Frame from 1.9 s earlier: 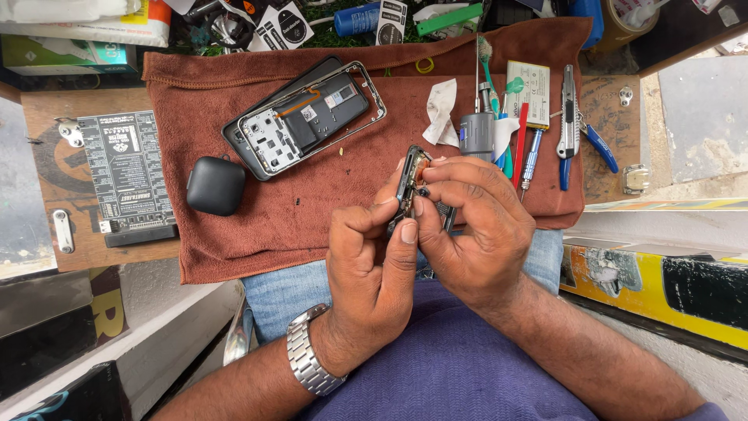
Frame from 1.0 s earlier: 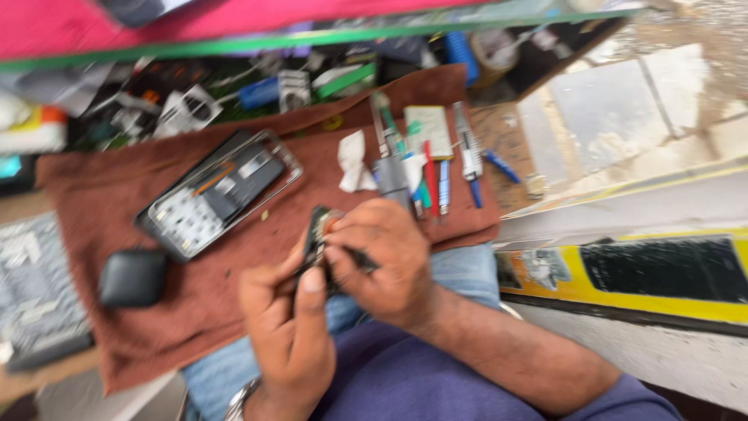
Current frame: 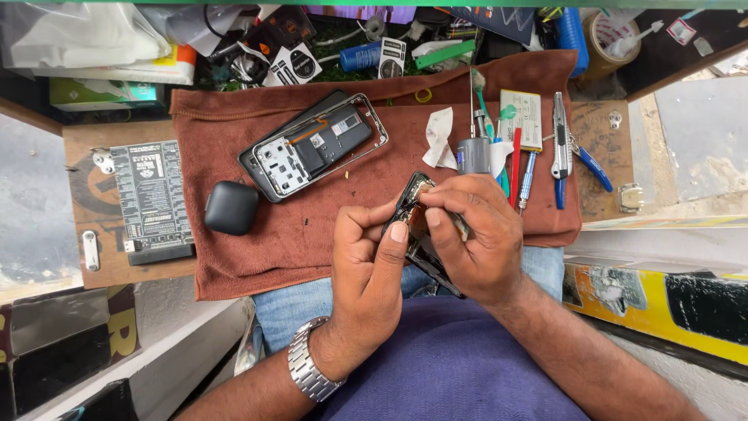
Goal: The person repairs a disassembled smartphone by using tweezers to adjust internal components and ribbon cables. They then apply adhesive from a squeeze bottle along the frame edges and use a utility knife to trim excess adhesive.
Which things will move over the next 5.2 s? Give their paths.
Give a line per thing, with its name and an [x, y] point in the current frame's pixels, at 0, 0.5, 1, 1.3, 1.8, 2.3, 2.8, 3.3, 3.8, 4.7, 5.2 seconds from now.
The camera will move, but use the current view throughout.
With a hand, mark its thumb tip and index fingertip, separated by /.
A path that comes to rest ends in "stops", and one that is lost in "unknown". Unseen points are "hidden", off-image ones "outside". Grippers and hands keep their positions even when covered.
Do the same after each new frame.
black phone chassis with exposed circuitry: [428, 234] [434, 253] [436, 243] [438, 248] [434, 246] [439, 254] [441, 252] [445, 248] [445, 247] [446, 254] [448, 254]
tiny black flex-cable component: hidden hidden hidden [472, 182] [500, 197] [513, 186] [516, 180] hidden hidden hidden hidden
left hand: [399, 232]/[397, 212] [400, 226]/[408, 198] [402, 212]/[406, 170] [390, 213]/[412, 187] [398, 222]/[404, 184] [407, 231]/[419, 198] [412, 226]/[417, 205] [408, 220]/[420, 209] [414, 229]/[418, 224] [420, 236]/[414, 229] [419, 235]/[413, 228]
right hand: [423, 211]/[429, 196] [424, 210]/[429, 200] [451, 196]/[453, 191] [481, 192]/[473, 185] [510, 207]/[499, 205] [529, 192]/[517, 209] [533, 185]/[516, 205] [453, 218]/[456, 208] [448, 219]/[456, 210] [441, 228]/[442, 226] [439, 228]/[436, 219]

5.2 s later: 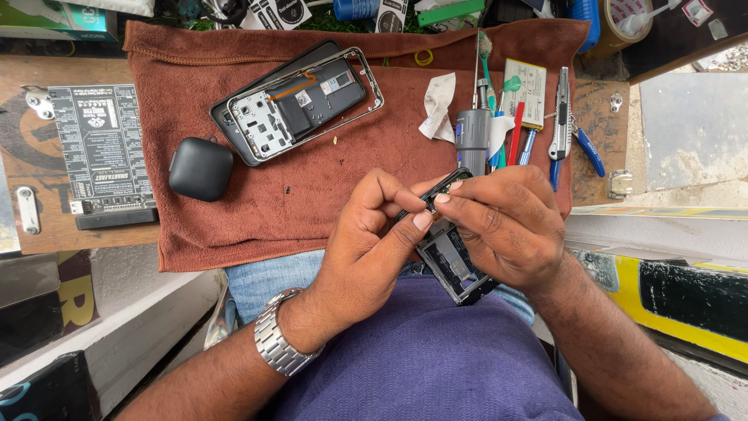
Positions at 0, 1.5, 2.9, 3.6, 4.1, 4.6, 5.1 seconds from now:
black phone chassis with exposed circuitry: [451, 239] [449, 238] [456, 243] [455, 247] [462, 246] [478, 265] [459, 239]
left hand: [422, 217]/[416, 209] [422, 218]/[417, 211] [426, 224]/[430, 199] [430, 226]/[428, 207] [436, 242]/[438, 211] [447, 277]/[449, 249] [441, 238]/[442, 191]
right hand: [443, 211]/[441, 201] [443, 211]/[440, 205] [475, 227]/[469, 197] [472, 234]/[465, 205] [485, 244]/[490, 216] [494, 273]/[513, 251] [482, 241]/[503, 203]

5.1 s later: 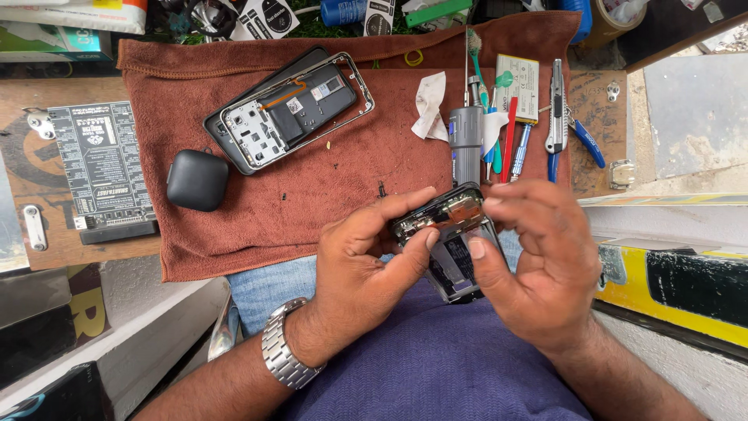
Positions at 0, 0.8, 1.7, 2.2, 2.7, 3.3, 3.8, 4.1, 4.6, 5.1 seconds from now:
black phone chassis with exposed circuitry: [451, 240] [449, 229] [437, 238] [464, 223] [461, 248] [464, 254] [477, 253] [551, 207] [574, 222] [570, 217]
left hand: [433, 239]/[433, 191] [439, 253]/[433, 218] [419, 239]/[411, 222] [410, 226]/[411, 204] [427, 258]/[432, 231] [429, 264]/[438, 243] [426, 261]/[443, 240] [435, 257]/[442, 229] [449, 289]/[457, 263] [446, 286]/[452, 262]
right hand: [473, 241]/[492, 202] [458, 244]/[471, 230] [442, 248]/[457, 231] [477, 224]/[490, 199] [490, 247]/[501, 232] [494, 252]/[504, 238] [507, 249]/[525, 237] [474, 267]/[501, 260] [460, 288]/[480, 276] [460, 286]/[481, 271]

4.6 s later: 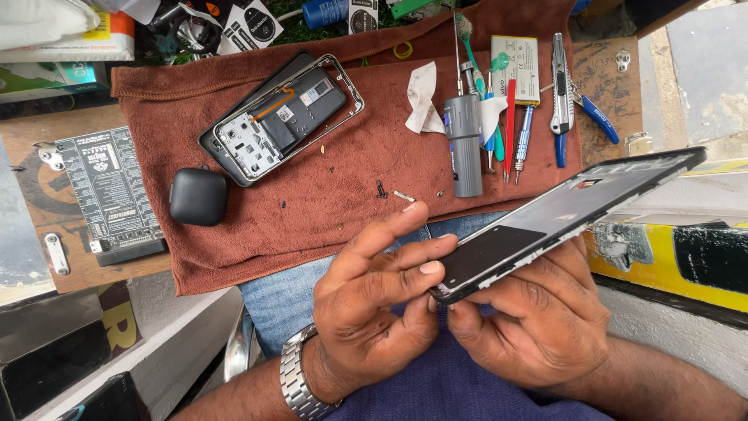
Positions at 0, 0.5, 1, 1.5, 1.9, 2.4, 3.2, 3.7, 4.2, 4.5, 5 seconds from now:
black phone chassis with exposed circuitry: [561, 216] [557, 211] [559, 213] [512, 202] [487, 218] [471, 220] [433, 245] [434, 249] [437, 255] stops
left hand: [436, 293]/[439, 267] [433, 290]/[434, 267] [435, 295]/[435, 272] [406, 255]/[404, 228] [417, 246]/[418, 226] [411, 233]/[420, 204] [402, 243]/[400, 219] [409, 249]/[408, 228] [412, 258]/[405, 234] [428, 273]/[414, 231] [420, 255]/[383, 230]
right hand: [446, 293]/[467, 279] [447, 291]/[467, 274] [445, 292]/[456, 271] [498, 240]/[585, 205] [441, 253]/[474, 183] [450, 241]/[464, 183] [445, 248]/[461, 227] [450, 255]/[461, 234] stops

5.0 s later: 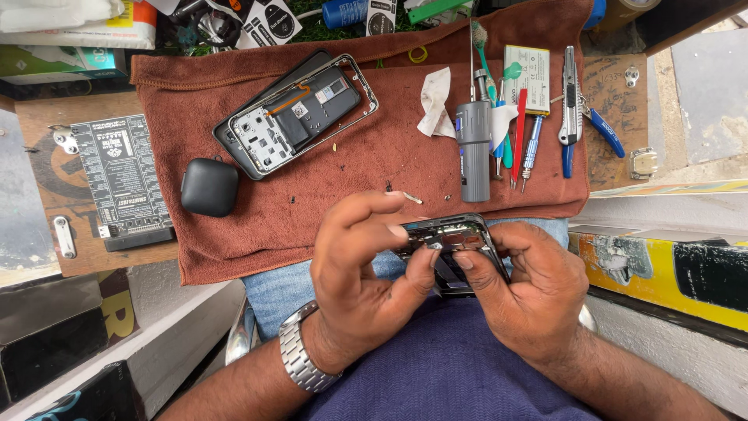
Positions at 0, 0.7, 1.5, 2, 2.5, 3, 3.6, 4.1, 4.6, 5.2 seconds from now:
black phone chassis with exposed circuitry: [453, 251] [465, 249] [463, 265] [458, 257] [504, 171] [573, 196] [595, 215] [588, 201] [571, 172] [532, 159]
left hand: [434, 252]/[400, 225] [427, 249]/[415, 237] [426, 266]/[427, 243] [428, 246]/[424, 236] [422, 231]/[411, 188] [448, 285]/[444, 253] [456, 300]/[458, 281] [448, 296]/[450, 278] [445, 292]/[446, 260] [435, 279]/[433, 239]
right hand: [465, 255]/[477, 238] [465, 253]/[486, 241] [480, 273]/[498, 254] [479, 271]/[486, 248] [458, 239]/[473, 209] [459, 271]/[478, 261] [464, 298]/[474, 280] [462, 299]/[475, 284] [447, 289]/[457, 269] [441, 276]/[447, 256]

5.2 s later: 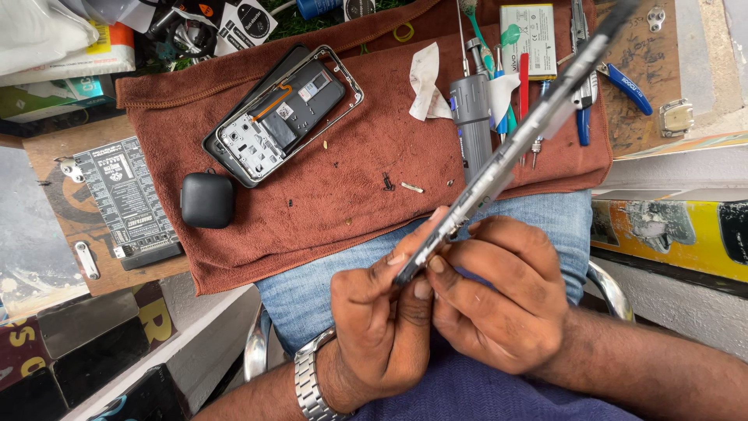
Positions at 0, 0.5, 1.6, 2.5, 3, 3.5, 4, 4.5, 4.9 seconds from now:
black phone chassis with exposed circuitry: [514, 146] [480, 133] [473, 175] [445, 208] [442, 212] [443, 209] [445, 209] [444, 213] [441, 206]
left hand: [423, 281]/[412, 243] [421, 254]/[404, 226] [418, 222]/[414, 195] [403, 219]/[402, 198] [404, 207]/[401, 179] [393, 210]/[395, 169] [391, 201]/[396, 176] [393, 204]/[396, 181] [389, 196]/[394, 173]
right hand: [428, 278]/[430, 258] [431, 245]/[443, 224] [433, 224]/[426, 165] [440, 217]/[452, 185] [437, 211]/[449, 186] [439, 204]/[452, 182] [437, 206]/[452, 182] [433, 211]/[450, 186] [437, 207]/[449, 173]

